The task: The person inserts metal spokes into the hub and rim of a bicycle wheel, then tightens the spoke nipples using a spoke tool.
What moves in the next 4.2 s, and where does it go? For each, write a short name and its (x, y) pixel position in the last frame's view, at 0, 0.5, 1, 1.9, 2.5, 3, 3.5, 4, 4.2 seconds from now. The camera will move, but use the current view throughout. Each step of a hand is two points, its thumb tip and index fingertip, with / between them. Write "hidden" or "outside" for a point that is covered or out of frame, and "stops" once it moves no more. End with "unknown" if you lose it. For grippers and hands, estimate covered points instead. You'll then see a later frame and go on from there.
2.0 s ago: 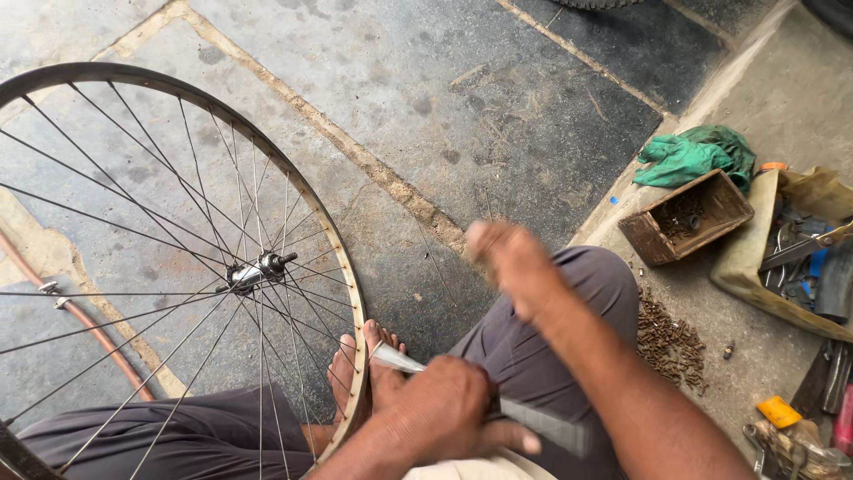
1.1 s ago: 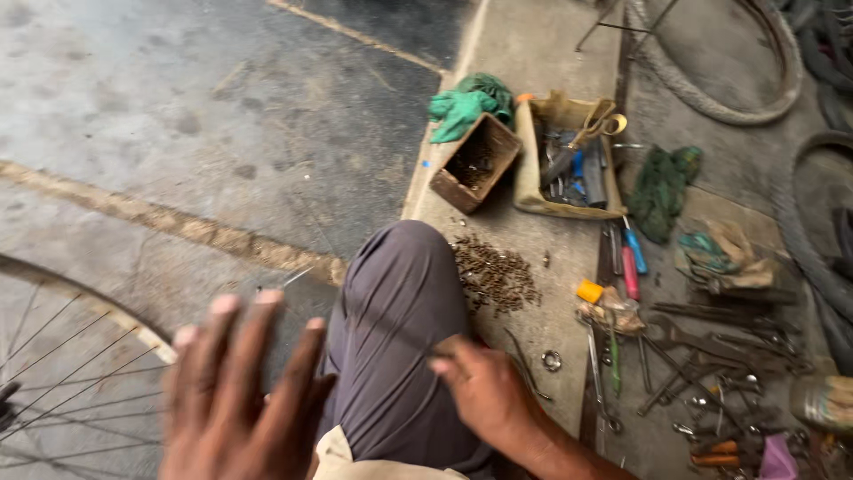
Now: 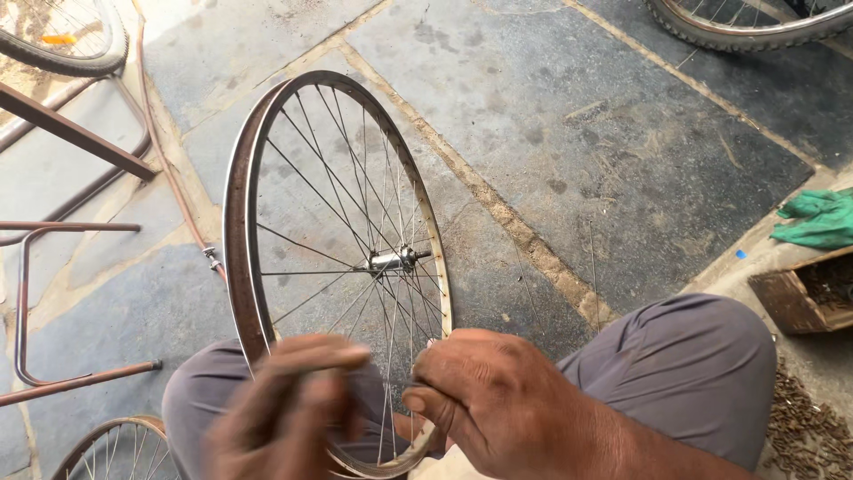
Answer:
rusty spoked bicycle wheel: (340, 273) (327, 267) (347, 264) (314, 263) (312, 260) (301, 259) (300, 258) (311, 260) (311, 260)
single metal spoke: (270, 301) (148, 317) hidden hidden hidden hidden hidden (402, 249) (438, 239)
left hand: (330, 366)/(352, 350) (189, 298)/(193, 291) (314, 286)/(322, 283) (326, 278)/(342, 273) (329, 283)/(341, 279) (324, 283)/(332, 281) (340, 276)/(346, 278) (339, 270)/(363, 283) (337, 269)/(363, 280)
right hand: (413, 396)/(435, 403) (432, 247)/(430, 247) (444, 255)/(443, 249) (413, 254)/(417, 249) (411, 252)/(416, 249) (408, 250)/(411, 248) (404, 245)/(403, 243) (440, 236)/(439, 236) (506, 211)/(504, 209)

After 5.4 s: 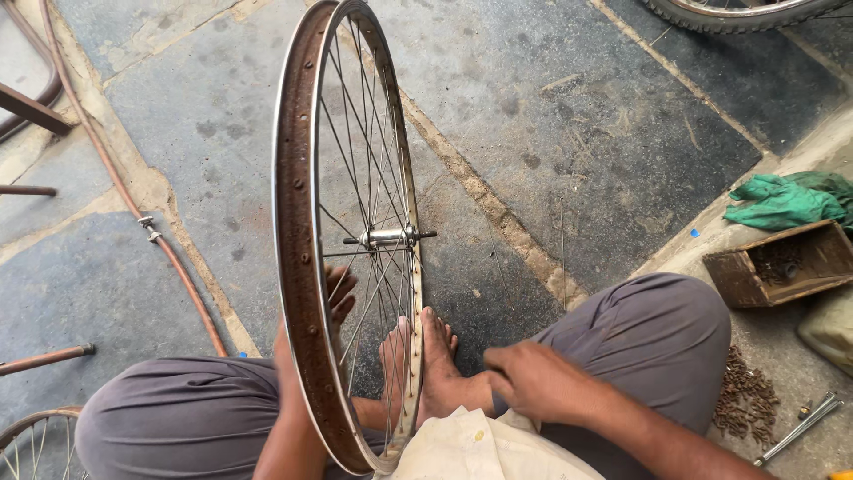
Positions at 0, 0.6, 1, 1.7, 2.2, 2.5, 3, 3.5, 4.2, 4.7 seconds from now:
rusty spoked bicycle wheel: (349, 237) (361, 290) (355, 271) (351, 242) (352, 227) (352, 234) (351, 241) (359, 230) (340, 207) (345, 213)
single metal spoke: hidden hidden hidden hidden hidden hidden (337, 269) (344, 193) hidden hidden
left hand: (301, 294)/(326, 276) (364, 258)/(346, 242) (350, 295)/(353, 287) (335, 280)/(340, 275) (339, 254)/(339, 243) (317, 249)/(328, 248) (276, 139)/(301, 172) (294, 152)/(324, 171) (264, 157)/(302, 145) (308, 193)/(333, 171)
right hand: (495, 376)/(504, 372) (389, 343)/(405, 367) (397, 275)/(413, 267) (456, 291)/(457, 293) (420, 328)/(402, 314) (407, 328)/(396, 321) (351, 271)/(352, 250) (364, 218)/(362, 198) (467, 278)/(458, 273) (451, 251)/(451, 244)

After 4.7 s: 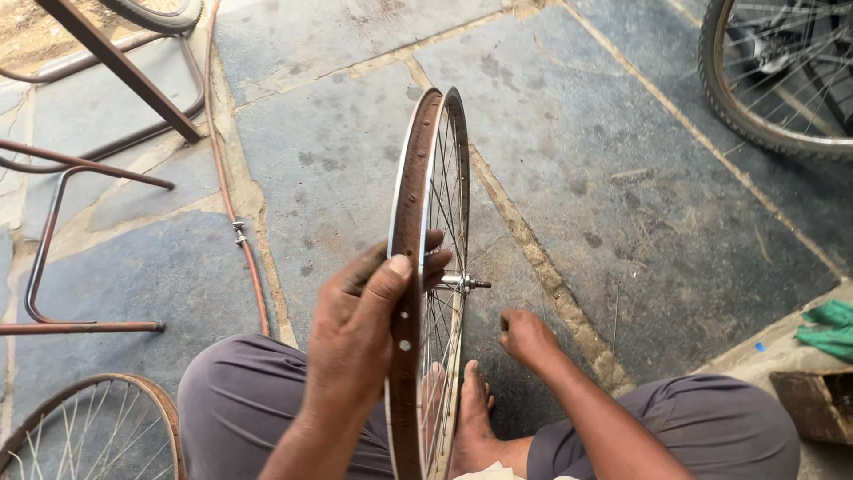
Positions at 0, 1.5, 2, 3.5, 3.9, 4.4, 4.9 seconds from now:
rusty spoked bicycle wheel: (429, 287) (406, 318) (420, 306) (412, 278) (448, 291) (459, 291) (459, 292)
round metal spoke key: hidden hidden hidden outside outside outside (697, 417)
left hand: (402, 261)/(425, 242) (446, 271)/(461, 257) (427, 267)/(450, 238) (398, 247)/(418, 244) (538, 416)/(534, 399) (542, 428)/(537, 414) (432, 271)/(439, 275)
right hand: (500, 332)/(502, 325) (414, 285)/(415, 261) (442, 270)/(438, 257) (457, 278)/(453, 260) outside outside (672, 419)/(682, 411)

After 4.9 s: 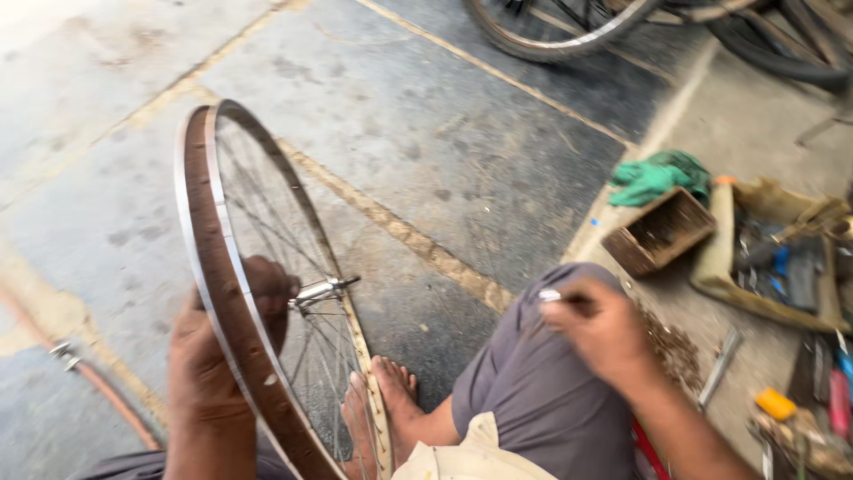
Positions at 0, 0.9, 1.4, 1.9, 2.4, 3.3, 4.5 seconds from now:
rusty spoked bicycle wheel: (283, 296) (234, 291) (229, 293) (224, 297) (222, 303) (197, 271) (194, 277)
round metal spoke key: (553, 296) (295, 263) (285, 264) (279, 265) (262, 283) hidden (214, 304)
left hand: (238, 290)/(253, 289) (203, 286)/(227, 269) (198, 282)/(224, 269) (207, 286)/(213, 268) (171, 285)/(198, 296) (162, 271)/(166, 251) (144, 278)/(152, 244)
right hand: (547, 308)/(552, 297) (299, 292)/(306, 267) (298, 291)/(302, 264) (279, 293)/(295, 269) (257, 314)/(276, 290) (224, 262)/(216, 268) (208, 301)/(207, 279)

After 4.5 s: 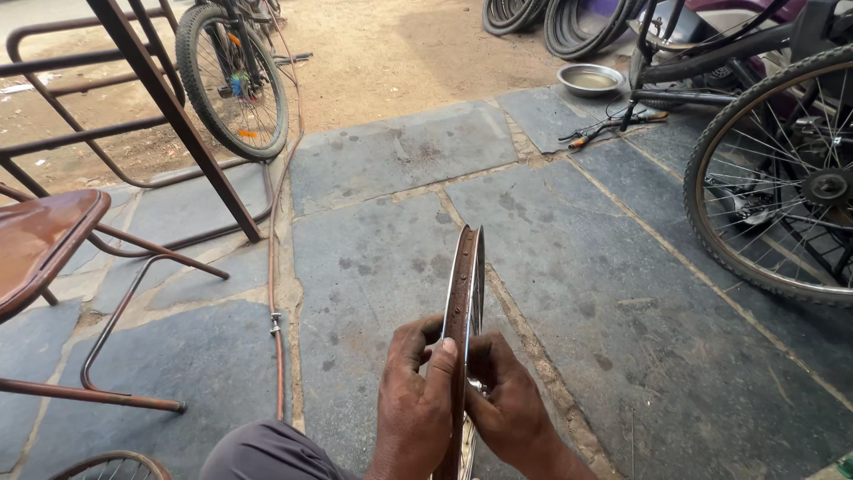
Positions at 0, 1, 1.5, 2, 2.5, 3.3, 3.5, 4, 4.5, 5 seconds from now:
rusty spoked bicycle wheel: (464, 357) (456, 372) (458, 376) (450, 375) (441, 383) (445, 389) (447, 394) (447, 394) (450, 379) (455, 344)
round metal spoke key: (477, 387) hidden hidden (461, 349) (448, 366) hidden hidden hidden (528, 332) outside
left hand: (444, 343)/(446, 320) (435, 345)/(442, 323) (437, 348)/(441, 323) (440, 344)/(437, 317) (422, 350)/(425, 319) (425, 367)/(427, 332) (433, 365)/(431, 332) (430, 369)/(431, 342) (475, 394)/(453, 355) (467, 369)/(462, 318)
right hand: (454, 376)/(458, 359) (438, 371)/(446, 338) (470, 383)/(455, 364) (442, 373)/(449, 369) (421, 362)/(421, 349) (443, 395)/(428, 368) (444, 401)/(428, 372) (442, 402)/(430, 374) (528, 341)/(533, 341) (550, 438)/(555, 435)

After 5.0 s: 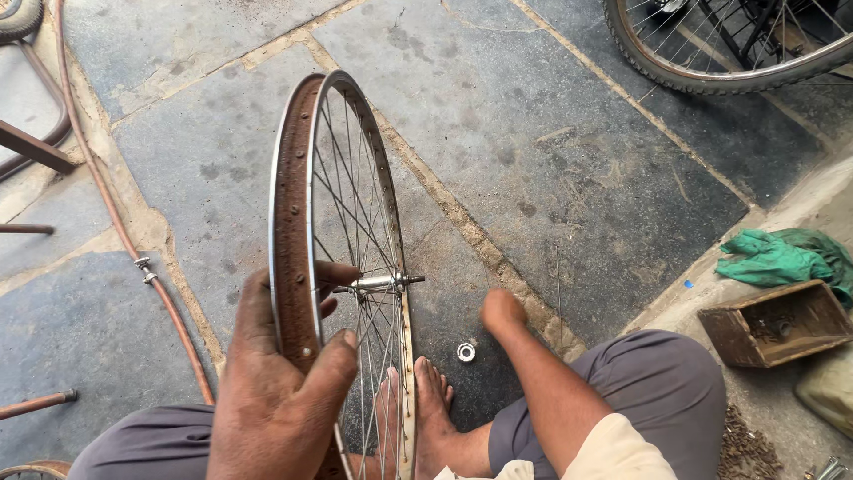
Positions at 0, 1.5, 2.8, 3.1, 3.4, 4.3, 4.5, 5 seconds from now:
rusty spoked bicycle wheel: (343, 283) (351, 282) (325, 341) (324, 340) (296, 317) (298, 320) (299, 320) (294, 314)
single metal spoke: hidden (457, 226) hidden (66, 289) (168, 302) (300, 320) (300, 320) (335, 317)
left hand: (350, 340)/(326, 266) (354, 459)/(281, 401) (210, 372)/(104, 300) outside (204, 326)/(212, 325) (262, 322)/(267, 320) (268, 319)/(271, 318) (313, 315)/(312, 314)
right hand: (486, 306)/(490, 300) (435, 265)/(429, 281) (364, 303)/(362, 281) (360, 285)/(373, 278) (401, 325)/(394, 311) (401, 327)/(394, 310) (402, 328)/(393, 310) (408, 313)/(401, 310)

